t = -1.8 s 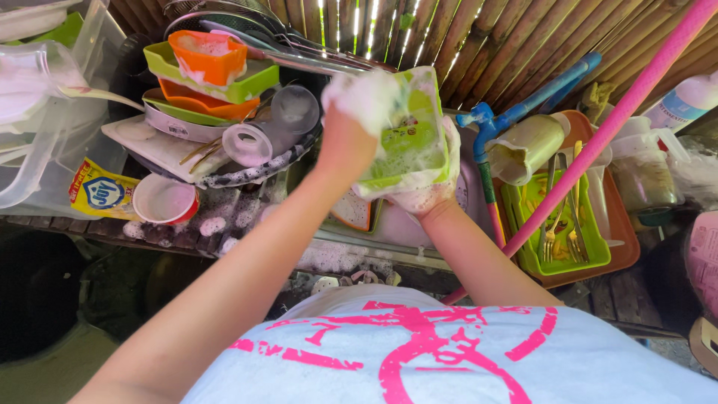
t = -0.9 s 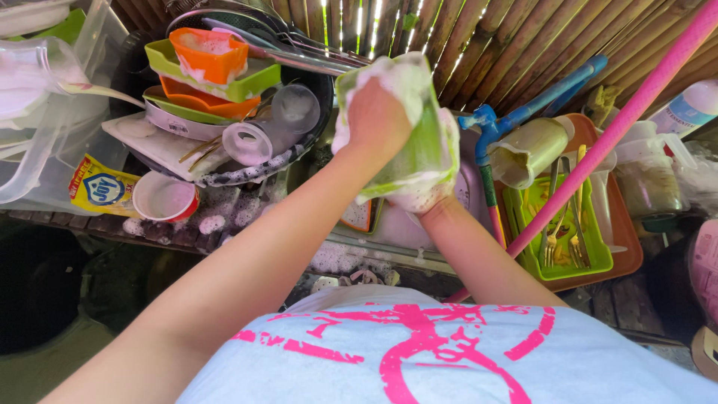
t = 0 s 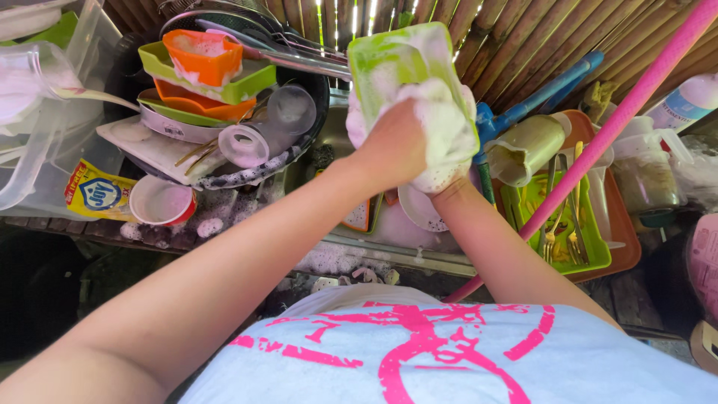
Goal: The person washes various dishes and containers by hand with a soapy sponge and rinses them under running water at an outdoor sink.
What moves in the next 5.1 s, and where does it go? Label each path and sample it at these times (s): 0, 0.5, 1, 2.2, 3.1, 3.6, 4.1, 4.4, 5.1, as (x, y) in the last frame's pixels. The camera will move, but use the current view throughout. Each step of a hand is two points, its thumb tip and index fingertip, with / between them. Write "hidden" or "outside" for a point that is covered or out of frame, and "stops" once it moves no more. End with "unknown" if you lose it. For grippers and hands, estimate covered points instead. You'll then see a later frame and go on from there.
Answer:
green rectangular plastic tray: (406, 84) (421, 91) (421, 87) (425, 94) (425, 132) (441, 124) (440, 98) (438, 97) (415, 109)
soapy yellow and green sponge: (440, 118) (436, 128) (440, 133) (379, 166) (360, 124) (390, 166) (411, 158) (393, 146) (381, 145)
left hand: (449, 139)/(454, 130) (476, 151)/(465, 145) (469, 151)/(473, 144) (391, 194)/(397, 167) (375, 139)/(372, 128) (411, 184)/(406, 168) (427, 183)/(432, 162) (399, 171)/(408, 156) (374, 173)/(388, 168)
right hand: (462, 95)/(425, 72) (487, 126)/(454, 114) (475, 101)/(435, 88) (462, 86)/(409, 73) (452, 98)/(408, 102) (480, 108)/(426, 91) (471, 115)/(408, 88) (479, 108)/(417, 72) (464, 112)/(410, 94)

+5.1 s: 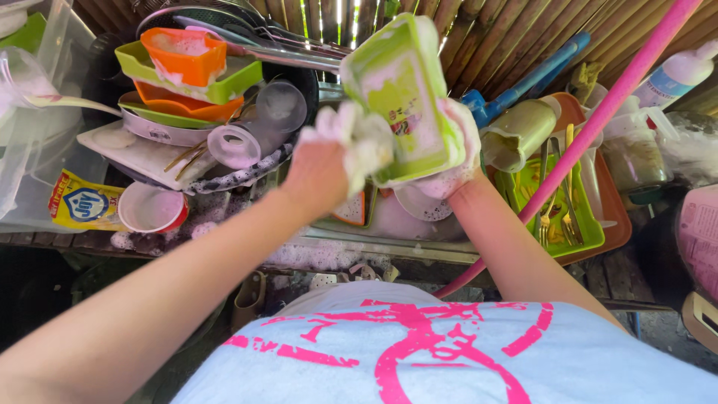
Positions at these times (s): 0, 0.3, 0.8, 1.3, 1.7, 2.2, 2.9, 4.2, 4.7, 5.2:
green rectangular plastic tray: (402, 101) (403, 106) (399, 111) (387, 122) (390, 100) (394, 113) (376, 126) (367, 136) (341, 136) (321, 160)
soapy yellow and green sponge: (370, 140) (362, 108) (377, 67) (375, 64) (421, 125) (364, 82) (372, 84) (340, 115) (379, 123) hidden
left hand: (365, 169)/(378, 163) (367, 125)/(377, 111) (370, 94)/(390, 78) (372, 86)/(383, 65) (423, 144)/(429, 136) (363, 90)/(359, 89) (379, 87)/(371, 82) (347, 111)/(351, 107) (387, 120)/(376, 101) (420, 134)/(405, 126)
right hand: (453, 101)/(396, 85) (452, 97)/(387, 86) (437, 102)/(395, 87) (421, 103)/(377, 89) (441, 102)/(398, 86) (435, 100)/(383, 85) (414, 109)/(362, 98) (401, 124)/(387, 80) (378, 151)/(389, 129) (379, 154)/(389, 138)

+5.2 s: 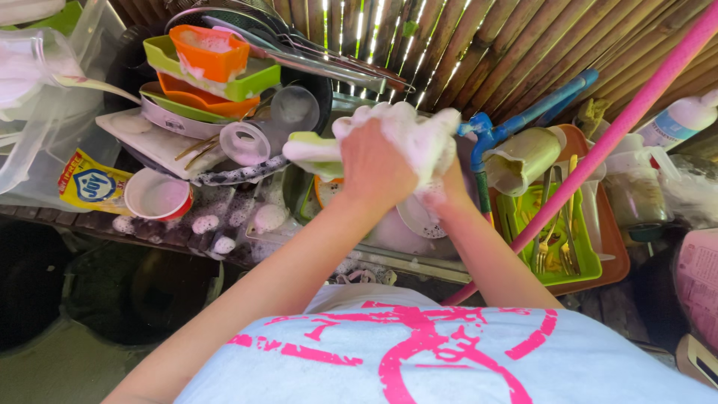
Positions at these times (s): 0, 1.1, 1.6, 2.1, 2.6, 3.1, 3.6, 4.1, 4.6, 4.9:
green rectangular plastic tray: (342, 155) (380, 153) (381, 154) (317, 127) (184, 143) (55, 38) outside outside hidden hidden
soapy yellow and green sponge: hidden hidden (345, 127) (259, 192) (156, 231) (24, 117) outside outside outside outside
left hand: (441, 140)/(427, 132) (408, 104)/(402, 89) (326, 113)/(325, 88) (222, 134)/(279, 168) (124, 166)/(173, 172) outside outside outside outside outside
right hand: (396, 157)/(407, 143) (376, 163)/(379, 138) (391, 166)/(391, 136) (348, 123)/(352, 114) (227, 139)/(221, 103) (137, 16)/(131, 21) outside outside outside (7, 105)/outside

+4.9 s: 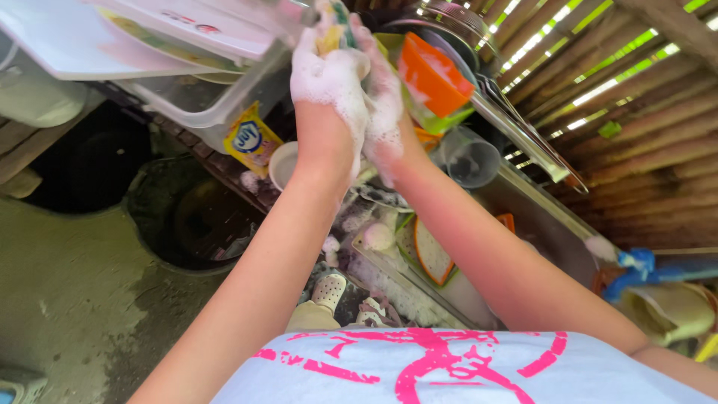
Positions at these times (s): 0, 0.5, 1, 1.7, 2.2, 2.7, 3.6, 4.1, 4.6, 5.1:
green rectangular plastic tray: hidden hidden hidden hidden hidden outside outside outside outside (641, 384)
soapy yellow and green sponge: (337, 34) (514, 189) (562, 276) (626, 306) (628, 282) (531, 176) (559, 133) (591, 109) (588, 158) (568, 340)
left hand: (348, 56)/(346, 31) (507, 189)/(508, 169) (583, 267)/(569, 251) (598, 296)/(586, 284) (523, 145)/(508, 139) (477, 84)/(453, 94) outside/(406, 1) outside outside (422, 270)/(421, 273)
right hand: (338, 78)/(347, 33) (542, 193)/(553, 174) (606, 270)/(582, 258) (639, 323)/(636, 306) (659, 276)/(644, 258) (521, 161)/(525, 136) (568, 104)/(561, 90) (607, 76)/(595, 67) (614, 120)/(588, 110) (577, 297)/(529, 267)

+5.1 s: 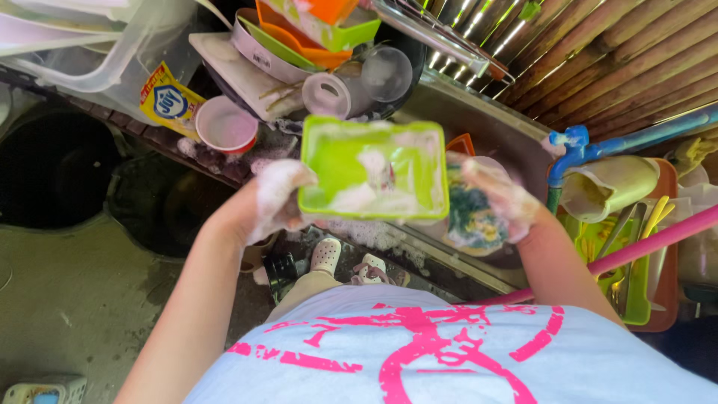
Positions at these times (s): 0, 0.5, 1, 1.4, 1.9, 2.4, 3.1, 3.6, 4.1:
green rectangular plastic tray: (374, 169) (327, 185) (328, 174) stops
soapy yellow and green sponge: (473, 213) (387, 210) (405, 206) (378, 201) (336, 197) (376, 225) (392, 221) (394, 215) (387, 215)
yellow Joy dish soap sachet: (169, 101) (169, 101) (169, 101) (159, 95) (245, 157) (332, 189) (348, 202) (344, 207) (340, 200)
left hand: (315, 177)/(321, 182) (282, 191)/(284, 189) (184, 146)/(175, 148) (156, 115)/(149, 117) (224, 163)/(220, 160) (336, 197)/(335, 193) (357, 190)/(347, 171) (358, 202)/(353, 181) (352, 183)/(349, 185)
right hand: (468, 167)/(436, 156) (364, 197)/(375, 173) (379, 184)/(381, 177) (349, 180)/(355, 180) (305, 185)/(308, 167) (348, 207)/(347, 197) (374, 199)/(375, 206) (369, 197)/(372, 191) (374, 184)/(376, 187)

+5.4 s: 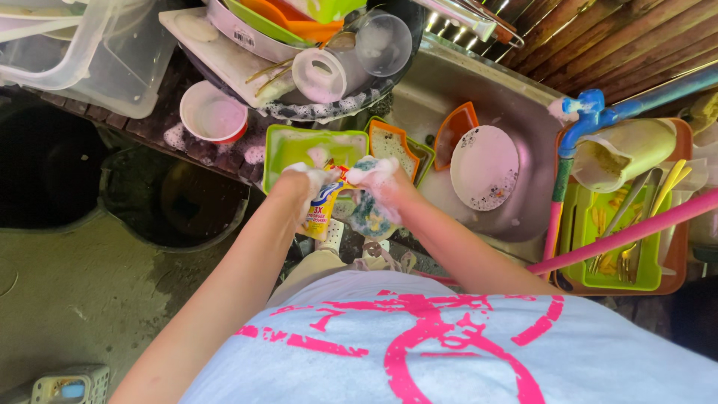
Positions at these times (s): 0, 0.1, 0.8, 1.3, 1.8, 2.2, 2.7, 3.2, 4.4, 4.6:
green rectangular plastic tray: (314, 155) (314, 155) (314, 155) (314, 155) (326, 148) (391, 155) (510, 62) (542, 50) (542, 35) (539, 38)
soapy yellow and green sponge: (371, 204) (371, 204) (370, 186) (367, 157) (492, 146) (553, 116) (556, 96) (562, 101) (538, 110) (534, 113)
yellow Joy dish soap sachet: (324, 202) (325, 202) (214, 138) (137, 81) (149, 61) stops
blue tap valve handle: (583, 103) (583, 103) (583, 103) (583, 103) (583, 103) (597, 88) (596, 74) (603, 68) (585, 72) (586, 75)
left hand: (343, 170)/(325, 178) (337, 171)/(322, 180) (185, 141)/(183, 132) (125, 101)/(121, 92) (282, 169)/(264, 164) (317, 180)/(319, 180) (428, 97)/(427, 96) (447, 79)/(443, 82) (443, 61)/(438, 68) (438, 62)/(435, 69)
right hand: (349, 177)/(350, 180) (348, 177)/(351, 180) (365, 136)/(351, 155) (393, 120)/(378, 134) (527, 100)/(517, 110) (618, 76)/(576, 88) (619, 57)/(593, 63) (609, 57)/(594, 72) (576, 73)/(581, 74) (575, 76)/(574, 79)

